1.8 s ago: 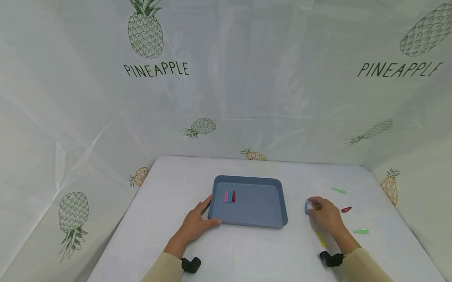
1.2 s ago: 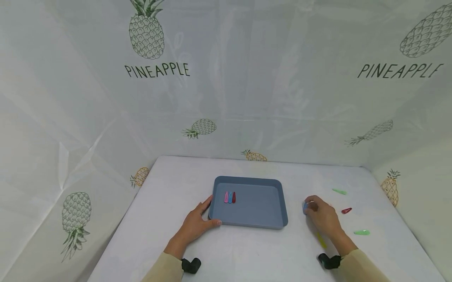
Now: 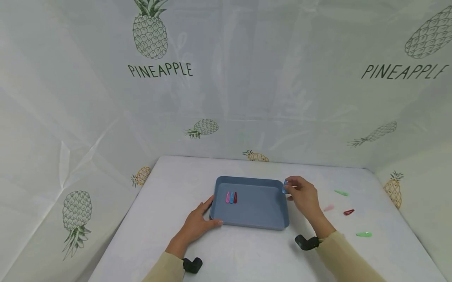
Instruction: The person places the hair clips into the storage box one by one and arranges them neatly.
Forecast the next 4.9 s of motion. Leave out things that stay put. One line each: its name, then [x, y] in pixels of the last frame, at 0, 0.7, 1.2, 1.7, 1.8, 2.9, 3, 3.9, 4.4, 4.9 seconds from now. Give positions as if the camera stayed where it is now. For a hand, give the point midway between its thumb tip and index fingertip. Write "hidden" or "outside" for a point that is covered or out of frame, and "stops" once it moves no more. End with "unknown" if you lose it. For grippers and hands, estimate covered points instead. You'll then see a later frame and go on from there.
blue hair clip: [285, 187] [261, 187] [248, 191] [242, 195] [242, 195] [239, 197] stops
right hand: [289, 185] [265, 184] [250, 189] [245, 192] [245, 192] [241, 198] [241, 197] [241, 196] [243, 192] [259, 191]

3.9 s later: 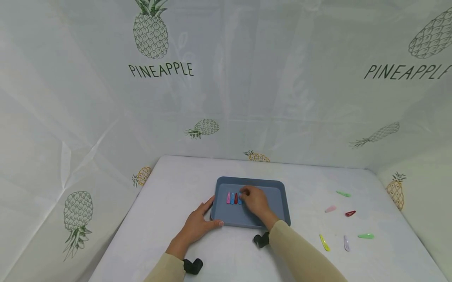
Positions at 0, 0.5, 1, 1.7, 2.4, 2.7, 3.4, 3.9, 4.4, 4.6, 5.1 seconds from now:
yellow hair clip: [325, 243] [325, 243] [325, 243] [325, 243] [325, 243] [324, 239] [321, 228] [319, 218] [313, 206] [310, 202] [294, 192]
right hand: [242, 196] [244, 193] [261, 192] [311, 205] [326, 239] [324, 236] [321, 230] [323, 218] [319, 204] [315, 199] [298, 190]

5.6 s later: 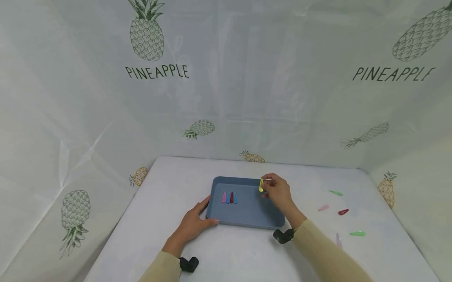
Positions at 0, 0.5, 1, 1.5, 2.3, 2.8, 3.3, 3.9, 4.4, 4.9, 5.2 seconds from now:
yellow hair clip: [261, 186] [246, 190] [241, 194] [239, 197] stops
right hand: [264, 184] [248, 189] [243, 193] [241, 196] [241, 198] [241, 198] [242, 195] [252, 189] [268, 190] [291, 194] [310, 201]

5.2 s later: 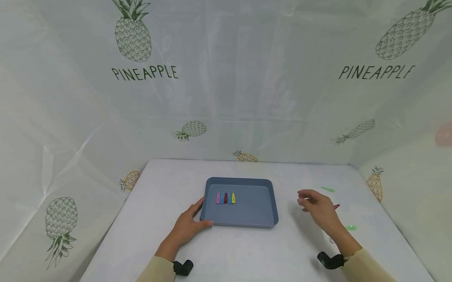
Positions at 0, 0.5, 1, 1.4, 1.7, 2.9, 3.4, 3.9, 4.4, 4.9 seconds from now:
lavender hair clip: [331, 240] [331, 240] [331, 240] [331, 233] [331, 232] [328, 231] [326, 225] [314, 215] [305, 208] [295, 203]
right hand: [302, 198] [332, 217] [336, 234] [336, 234] [336, 235] [332, 232] [332, 225] [321, 214] [310, 207] [299, 201]

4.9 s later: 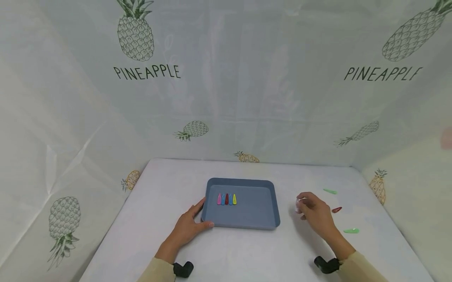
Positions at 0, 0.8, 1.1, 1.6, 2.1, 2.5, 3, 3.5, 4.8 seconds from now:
lavender hair clip: [297, 205] [266, 188] [256, 187] [245, 189] [241, 194] [239, 197] stops
right hand: [302, 203] [269, 185] [259, 185] [247, 188] [243, 193] [241, 195] stops

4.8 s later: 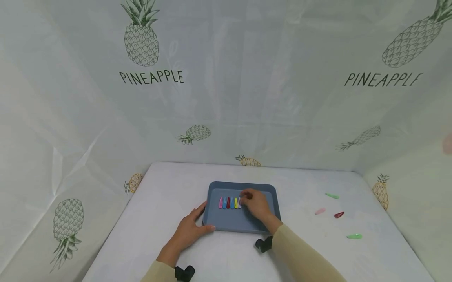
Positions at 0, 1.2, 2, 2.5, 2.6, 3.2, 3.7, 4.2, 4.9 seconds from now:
right hand: [242, 199] [260, 191] [314, 196] [323, 206] [324, 207] [325, 210] [324, 210] [322, 211] [319, 209]

